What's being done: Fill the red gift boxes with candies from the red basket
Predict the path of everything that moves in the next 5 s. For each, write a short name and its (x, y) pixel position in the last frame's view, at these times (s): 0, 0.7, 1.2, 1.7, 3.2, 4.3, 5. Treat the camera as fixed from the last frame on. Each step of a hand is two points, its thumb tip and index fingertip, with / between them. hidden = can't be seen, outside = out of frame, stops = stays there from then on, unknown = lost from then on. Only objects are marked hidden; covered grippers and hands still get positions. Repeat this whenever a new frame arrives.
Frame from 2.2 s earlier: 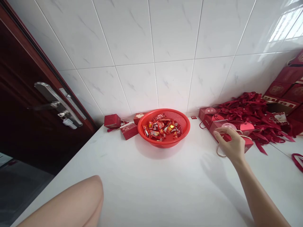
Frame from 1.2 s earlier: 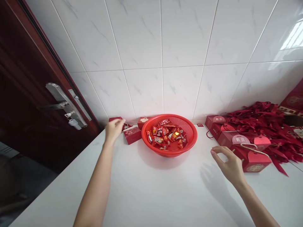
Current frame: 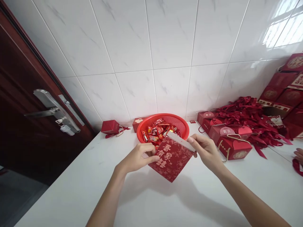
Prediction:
red floral-patterned gift bag box: (171, 157) (173, 176) (174, 181) (175, 181) (173, 170) stops
bunch of red candy packets: hidden hidden hidden hidden (172, 126) (176, 120) (177, 121)
left hand: (160, 157)/(152, 161) (165, 167)/(168, 173) (166, 167)/(172, 171) (167, 183)/(173, 170) unknown
right hand: (188, 139)/(187, 148) (173, 158)/(186, 162) (177, 169)/(191, 168) (175, 162)/(186, 167) (171, 124)/(173, 127) (175, 120)/(174, 118) (176, 119)/(175, 118)

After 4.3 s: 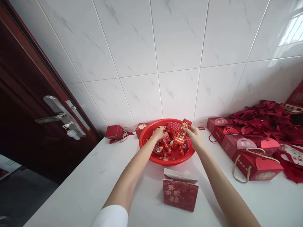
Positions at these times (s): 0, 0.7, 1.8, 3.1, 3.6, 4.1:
left hand: (165, 135)/(166, 135) (163, 137)/(165, 132) (173, 126)/(166, 130) (182, 130)/(174, 135) (180, 138)/(180, 126) (179, 137)/(180, 126)

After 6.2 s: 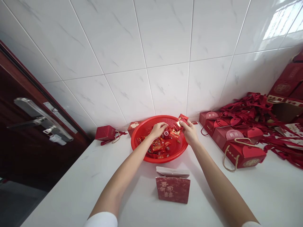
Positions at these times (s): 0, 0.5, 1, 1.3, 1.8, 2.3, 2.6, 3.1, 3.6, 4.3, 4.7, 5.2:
bunch of red candy packets: (179, 125) (182, 125) (180, 127) (181, 127) (180, 126) (178, 127) (180, 135) (188, 161) (186, 163) (171, 157) (177, 153) (171, 168)
left hand: (165, 127)/(168, 127) (161, 135)/(166, 134) (163, 141)/(169, 137) (166, 147)/(168, 144) (168, 143)/(168, 143) (169, 128)/(170, 124) (167, 140)/(165, 131) (167, 171)/(169, 171) (170, 179)/(172, 167) (169, 186)/(173, 164) stops
right hand: (179, 120)/(180, 121) (184, 118)/(184, 120) (183, 119)/(185, 122) (183, 120)/(184, 122) (179, 122)/(181, 121) (179, 120)/(178, 121) (179, 125)/(175, 124) (183, 153)/(174, 143) (177, 158)/(169, 148) (162, 159)/(162, 148) (173, 149)/(169, 144) (170, 164)/(168, 168)

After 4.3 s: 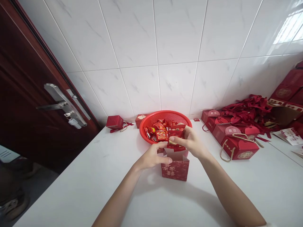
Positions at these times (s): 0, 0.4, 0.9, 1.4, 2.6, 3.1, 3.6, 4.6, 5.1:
red floral-patterned gift bag box: (175, 166) (175, 166) (175, 165) (175, 166) (231, 135) (274, 145) (262, 145) stops
bunch of red candy packets: (177, 137) (182, 135) (176, 149) hidden hidden hidden hidden hidden hidden
left hand: (174, 161)/(177, 147) (173, 161)/(175, 147) (173, 160)/(176, 146) (175, 158)/(178, 146) (169, 149)/(173, 148) (167, 147)/(170, 148) (167, 148)/(170, 149) (167, 144)/(169, 143) unknown
right hand: (170, 138)/(170, 131) (179, 132)/(176, 129) (175, 145)/(173, 149) (175, 154)/(171, 160) (252, 125)/(249, 127) (287, 135)/(287, 138) (270, 134)/(276, 139) (191, 163)/(190, 169) (190, 159)/(190, 165)

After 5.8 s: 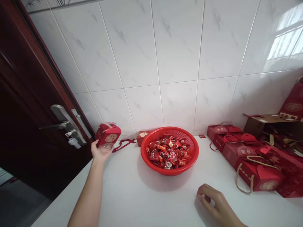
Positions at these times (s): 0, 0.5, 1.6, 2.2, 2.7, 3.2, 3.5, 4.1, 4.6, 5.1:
red gift box with rope handles: (108, 136) (128, 143) (193, 197) (201, 223) (194, 219) (189, 213) (187, 211) (187, 212) (184, 203) (182, 203)
left hand: (100, 138)/(105, 139) (115, 139)/(125, 139) (171, 193)/(180, 180) (189, 201)/(194, 206) (184, 188)/(185, 206) (181, 191)/(178, 193) (167, 197)/(180, 196) outside/(185, 186) (189, 226)/(179, 182) (173, 163)/(173, 160)
right hand: (198, 193)/(200, 202) (198, 195)/(200, 204) (199, 183)/(188, 178) (194, 191)/(199, 201) (188, 189)/(194, 197) (197, 196)/(194, 192) (206, 198)/(194, 190) outside/(187, 189) (192, 215)/(178, 176) (194, 175)/(189, 165)

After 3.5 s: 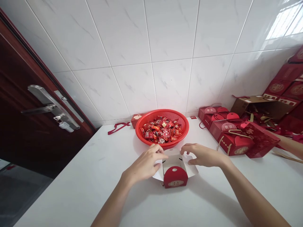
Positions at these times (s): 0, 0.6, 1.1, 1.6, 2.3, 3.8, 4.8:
bunch of red and white wrapped candies: hidden hidden hidden (166, 133) (168, 121) (180, 118) (179, 120)
left hand: (159, 163)/(170, 162) (177, 197)/(174, 155) (176, 181)/(169, 153) (164, 138)/(165, 136) (169, 127)/(167, 120) (166, 125)/(168, 119) (168, 135)/(169, 133)
right hand: (191, 162)/(182, 158) (185, 193)/(176, 158) (179, 174)/(169, 149) (181, 145)/(178, 138) (167, 123)/(168, 122) (177, 117)/(177, 119) (177, 117)/(177, 119)

